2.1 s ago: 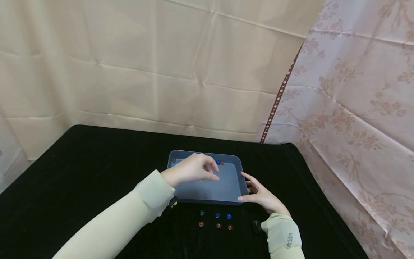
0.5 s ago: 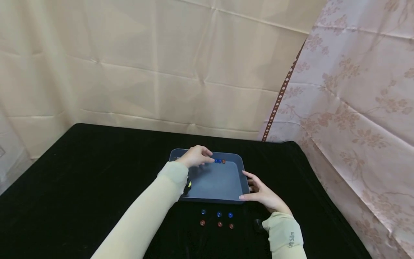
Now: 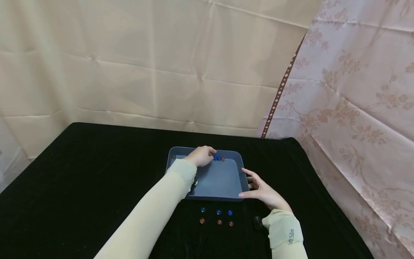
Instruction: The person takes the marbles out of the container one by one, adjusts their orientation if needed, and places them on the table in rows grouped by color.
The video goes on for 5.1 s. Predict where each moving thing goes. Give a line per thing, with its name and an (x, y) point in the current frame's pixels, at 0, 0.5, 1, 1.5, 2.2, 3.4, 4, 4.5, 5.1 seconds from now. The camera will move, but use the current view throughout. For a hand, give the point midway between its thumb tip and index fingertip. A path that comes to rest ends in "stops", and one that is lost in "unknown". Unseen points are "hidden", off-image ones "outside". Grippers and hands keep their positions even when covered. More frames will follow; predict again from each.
blue glass marble: (215, 158) (215, 158) (215, 161) hidden hidden (211, 164) (202, 180) (195, 196) (191, 207)
left hand: (215, 155) (218, 159) (217, 163) (215, 166) (219, 158) (212, 167) (204, 182) (197, 197) (193, 208)

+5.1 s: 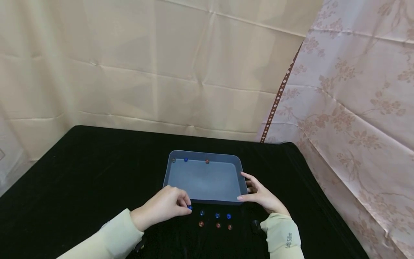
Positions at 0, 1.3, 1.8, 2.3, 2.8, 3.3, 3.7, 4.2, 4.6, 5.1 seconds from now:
left hand: (192, 210) (191, 215) (190, 215) (189, 214) (187, 204) (189, 186) (196, 176) (205, 162) (208, 157) (207, 155)

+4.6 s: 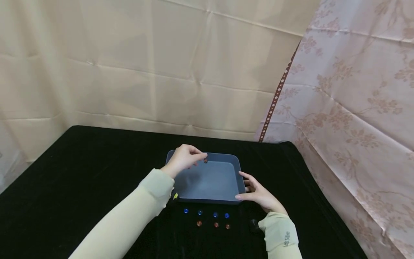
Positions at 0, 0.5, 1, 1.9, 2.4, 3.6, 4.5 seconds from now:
red glass marble: (206, 160) (206, 160) (206, 160) (206, 160) (206, 163) (210, 159) (220, 153)
left hand: (206, 157) (205, 155) (209, 158) (208, 162) (208, 165) (212, 161) (222, 156)

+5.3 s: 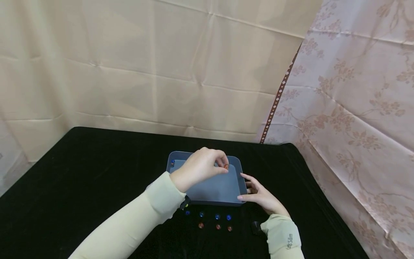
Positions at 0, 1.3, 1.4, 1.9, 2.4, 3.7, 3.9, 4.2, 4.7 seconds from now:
red glass marble: (226, 167) (208, 197) (207, 200) (198, 214) (193, 222) (188, 225) stops
left hand: (229, 169) (211, 201) (209, 203) (201, 217) (197, 226) (190, 228) stops

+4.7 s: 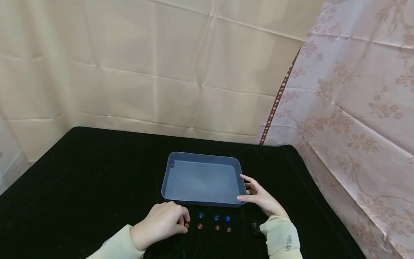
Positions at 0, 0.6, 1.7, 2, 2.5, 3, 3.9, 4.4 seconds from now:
left hand: (189, 229) (184, 223) (179, 176) (183, 168) (183, 160) (178, 162) (175, 163) (174, 166)

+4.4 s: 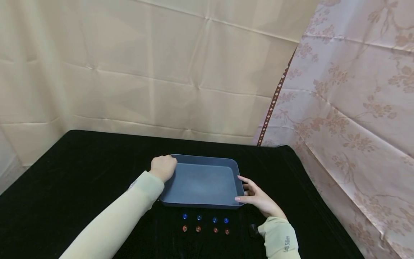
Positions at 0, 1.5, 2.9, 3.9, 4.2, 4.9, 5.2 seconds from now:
dark red glass marble: hidden (173, 170) (172, 191) (173, 222) (173, 223) (172, 227) (172, 227)
left hand: (172, 169) (176, 173) (175, 194) (175, 224) (176, 226) (175, 229) (175, 230)

